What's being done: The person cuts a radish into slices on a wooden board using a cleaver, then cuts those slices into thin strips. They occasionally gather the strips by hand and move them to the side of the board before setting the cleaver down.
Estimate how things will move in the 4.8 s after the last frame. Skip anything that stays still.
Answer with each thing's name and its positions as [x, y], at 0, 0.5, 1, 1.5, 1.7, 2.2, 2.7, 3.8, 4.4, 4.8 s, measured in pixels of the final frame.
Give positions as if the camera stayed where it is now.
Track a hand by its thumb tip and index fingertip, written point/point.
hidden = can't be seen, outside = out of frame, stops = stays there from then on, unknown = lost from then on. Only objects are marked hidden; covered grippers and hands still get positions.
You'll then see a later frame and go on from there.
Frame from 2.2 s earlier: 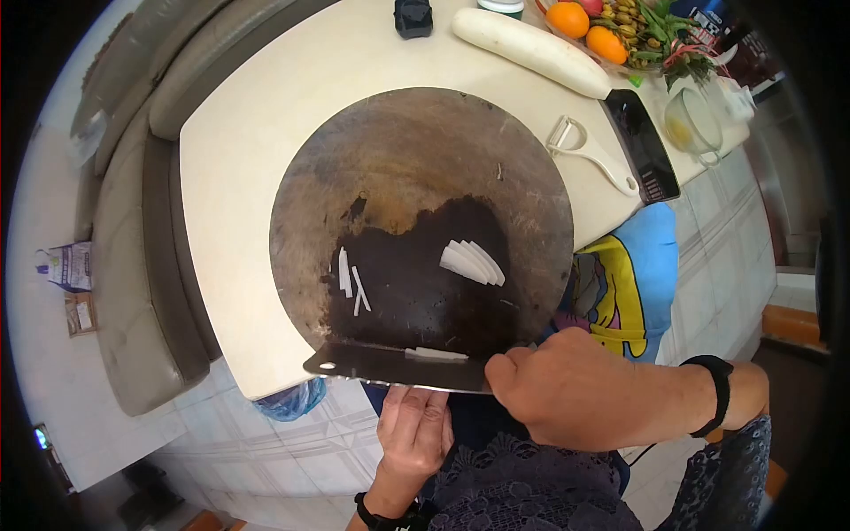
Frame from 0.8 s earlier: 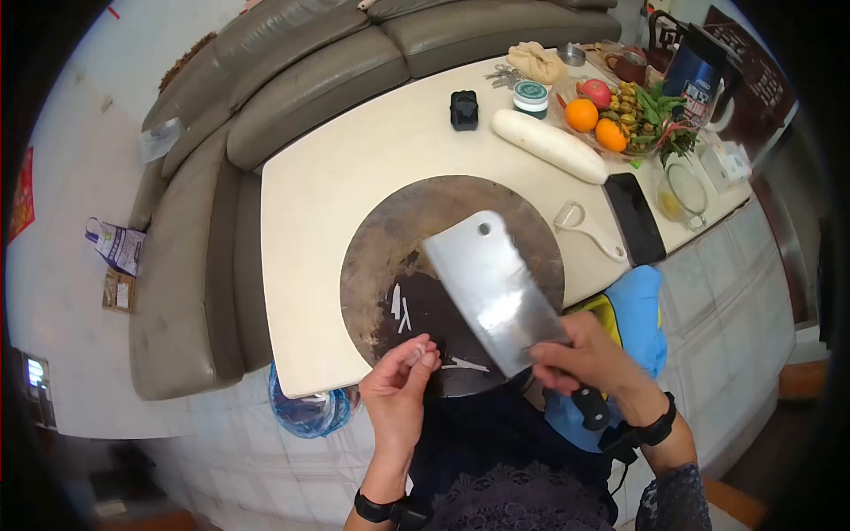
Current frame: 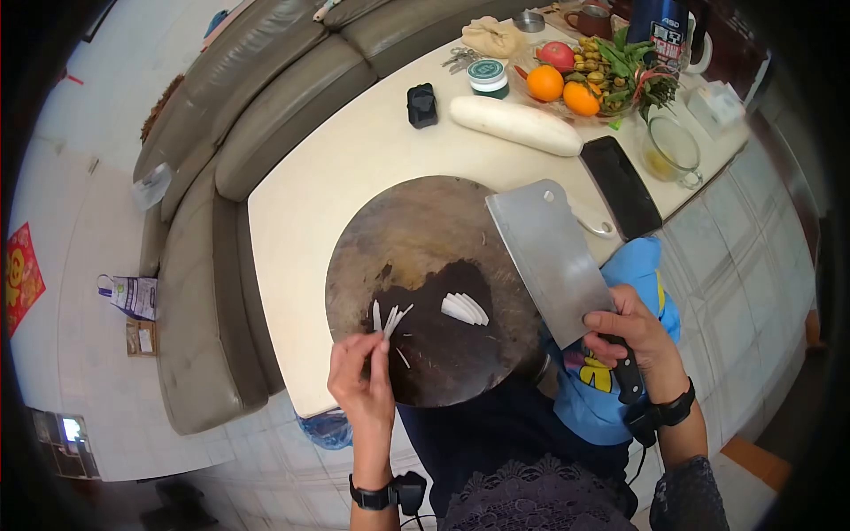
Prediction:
steel cleaver with black handle: [551, 263] [550, 259] [551, 257] [489, 304] [457, 394] [453, 411] [420, 405] [409, 397] [402, 401] [440, 352]
white radish slice: [456, 312] [456, 312] [456, 311] [442, 387] [444, 388] stops
left hand: [386, 345]/[382, 339] [378, 337]/[378, 326] [447, 321]/[446, 298] [429, 402]/[434, 385] [433, 418]/[436, 401] [438, 425]/[441, 407] [437, 423]/[438, 407] [435, 425]/[436, 411] [429, 419]/[434, 407] [432, 399]/[432, 382]
right hand: [591, 318]/[594, 335] [589, 316]/[592, 334] [590, 315]/[594, 336] [573, 373]/[584, 381] [548, 429]/[543, 411] [540, 454]/[537, 426] [507, 444]/[508, 427] [492, 435]/[492, 416] [485, 433]/[487, 418] [512, 412]/[523, 411]

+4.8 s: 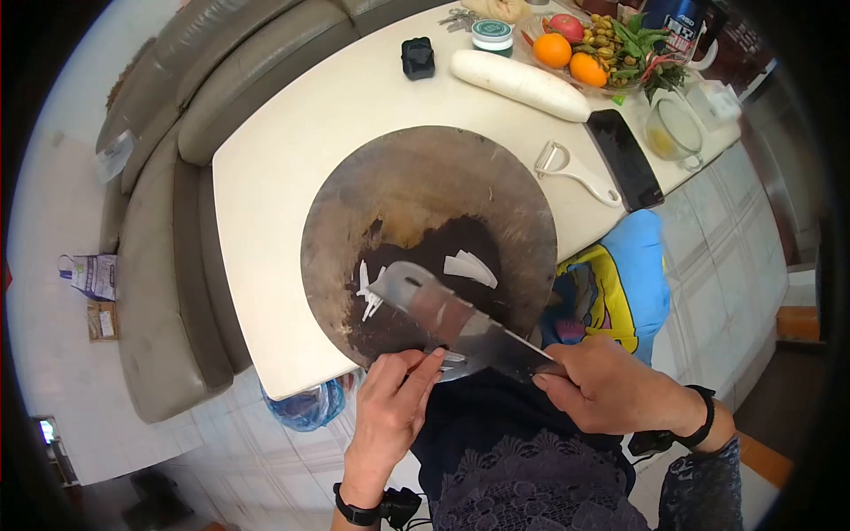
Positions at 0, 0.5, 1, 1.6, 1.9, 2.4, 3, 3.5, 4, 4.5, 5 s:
steel cleaver with black handle: [452, 319] [505, 287] [550, 267] [479, 346] [445, 386] [435, 382] [411, 377] [412, 381] [406, 379] [392, 374] [384, 376]
white radish slice: [452, 358] [389, 277] hidden hidden hidden hidden hidden hidden hidden hidden hidden
white radish slice: [462, 268] [464, 269] [466, 270] [423, 361] [425, 361] [429, 361] [430, 361] [438, 365] [436, 366] [431, 365] [426, 369]
left hand: [434, 375]/[437, 356] [385, 296]/[385, 286] [459, 281]/[461, 252] [417, 382]/[423, 365] [420, 402]/[426, 385] stops
right hand: [540, 386]/[548, 384] [563, 365]/[574, 370] [599, 348]/[603, 363] [572, 394]/[576, 385] [547, 417]/[548, 396] [535, 424]/[533, 401] [509, 418]/[509, 397] [514, 420]/[511, 400] [511, 422]/[509, 402] [496, 417]/[488, 392] [485, 416]/[478, 393]

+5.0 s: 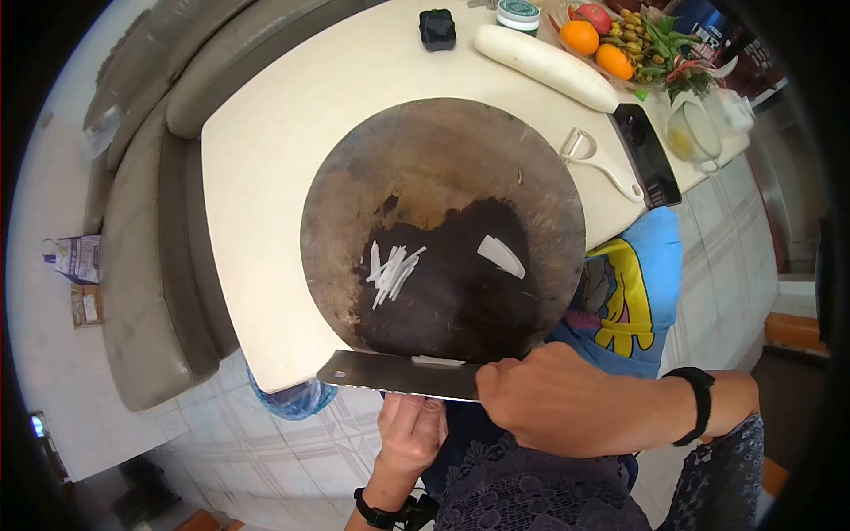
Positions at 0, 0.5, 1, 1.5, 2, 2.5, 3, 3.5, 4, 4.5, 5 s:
steel cleaver with black handle: [402, 374] [438, 289] [540, 233] [606, 207] [597, 207] [592, 208] [505, 327] [485, 369] [442, 360] [454, 368] [450, 370]
white radish slice: [438, 361] [432, 349] [425, 333] [407, 284] hidden hidden hidden hidden hidden hidden hidden
white radish slice: [498, 256] [498, 256] [498, 256] [498, 256] [498, 256] [491, 265] [459, 346] [455, 342] [457, 342] [458, 347] [467, 350]
left hand: [435, 395]/[442, 380] [396, 352]/[395, 316] [435, 346]/[427, 305] [413, 304]/[414, 294] [498, 265]/[487, 229] [495, 277]/[490, 258] [448, 377]/[460, 354] [447, 390]/[453, 371] [447, 390]/[458, 369] [446, 396]/[456, 373] [441, 398]/[457, 373]
right hand: [513, 416]/[508, 393] [509, 362]/[522, 376] [593, 319]/[593, 336] [639, 277]/[632, 289] [628, 275]/[624, 291] [621, 274]/[619, 292] [606, 372]/[606, 365] [592, 408]/[587, 372] [556, 400]/[552, 369] [565, 400]/[561, 369] [564, 409]/[561, 381]

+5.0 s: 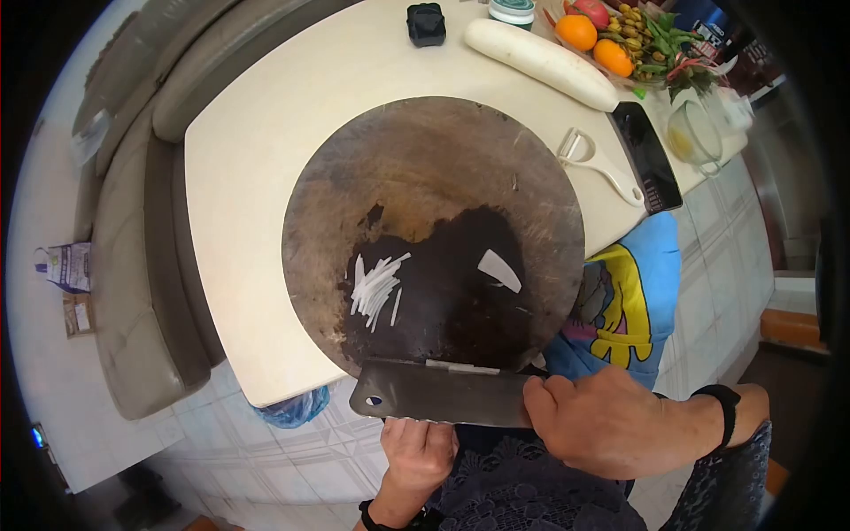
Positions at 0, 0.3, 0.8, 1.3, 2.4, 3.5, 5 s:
steel cleaver with black handle: [441, 393] [404, 381] [413, 392] [435, 390] [525, 279] [604, 222] [430, 375]
white radish slice: [458, 366] [442, 363] [451, 369] [462, 373] [423, 354] hidden hidden
white radish slice: [499, 269] [499, 269] [499, 269] [499, 269] hidden [510, 289] [449, 350]
left hand: [432, 416]/[448, 392] [435, 409]/[448, 389] [437, 411]/[446, 397] [434, 407]/[448, 387] [432, 366]/[420, 331] [507, 303]/[524, 277] [447, 406]/[460, 385]
right hand: [560, 431]/[558, 403] [520, 419]/[511, 391] [534, 425]/[527, 395] [558, 421]/[549, 393] [576, 360]/[579, 374] [627, 288]/[620, 304] [536, 424]/[532, 388]

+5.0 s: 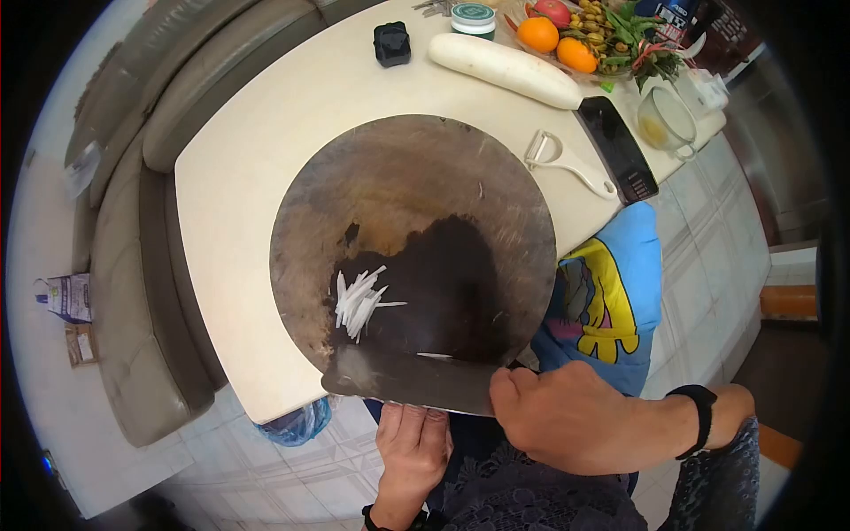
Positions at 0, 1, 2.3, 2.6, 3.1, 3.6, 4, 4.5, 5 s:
steel cleaver with black handle: [412, 380] [422, 393] [411, 394] [399, 378] [399, 390] [419, 321] [481, 275] [548, 215] [547, 242]
bunch of white radish strips: [359, 300] [359, 300] [359, 300] [359, 300] [359, 300] [359, 300] [359, 300] [359, 300] [392, 291]
white radish slice: [433, 356] [442, 367] [448, 373] [445, 367] [444, 373] [416, 362] [391, 352] [387, 312] hidden
left hand: [434, 410]/[443, 388] [436, 419]/[444, 396] [434, 414]/[439, 398] [436, 408]/[443, 389] [435, 409]/[440, 392] [388, 377]/[393, 328] [406, 359]/[396, 333] [406, 341]/[410, 317] [403, 316]/[389, 285]
right hand: [521, 422]/[511, 386] [534, 430]/[533, 407] [523, 439]/[513, 407] [517, 413]/[517, 393] [518, 427]/[507, 402] [487, 382]/[493, 393] [540, 346]/[536, 353] [587, 286]/[579, 295] [586, 307]/[581, 323]

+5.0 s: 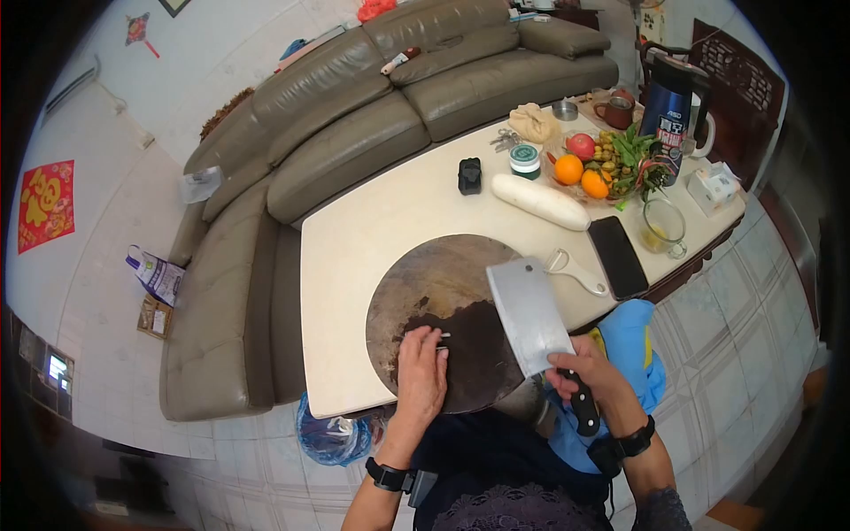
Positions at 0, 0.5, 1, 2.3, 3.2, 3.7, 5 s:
steel cleaver with black handle: [529, 315] [474, 375] [415, 387] [604, 320] [594, 320] [588, 314] [437, 323]
bunch of white radish strips: [440, 340] [444, 348] [394, 358] hidden hidden hidden hidden
left hand: [442, 352]/[437, 331] [444, 356]/[431, 329] [393, 367]/[382, 343] [474, 391]/[490, 393] [485, 414]/[484, 398] [476, 395]/[479, 394] [410, 341]/[412, 338]
right hand: [552, 358]/[550, 371] [481, 418]/[477, 430] [437, 447]/[442, 440] [623, 369]/[620, 382] [615, 373]/[603, 374] [604, 367]/[603, 376] [576, 279]/[571, 259]

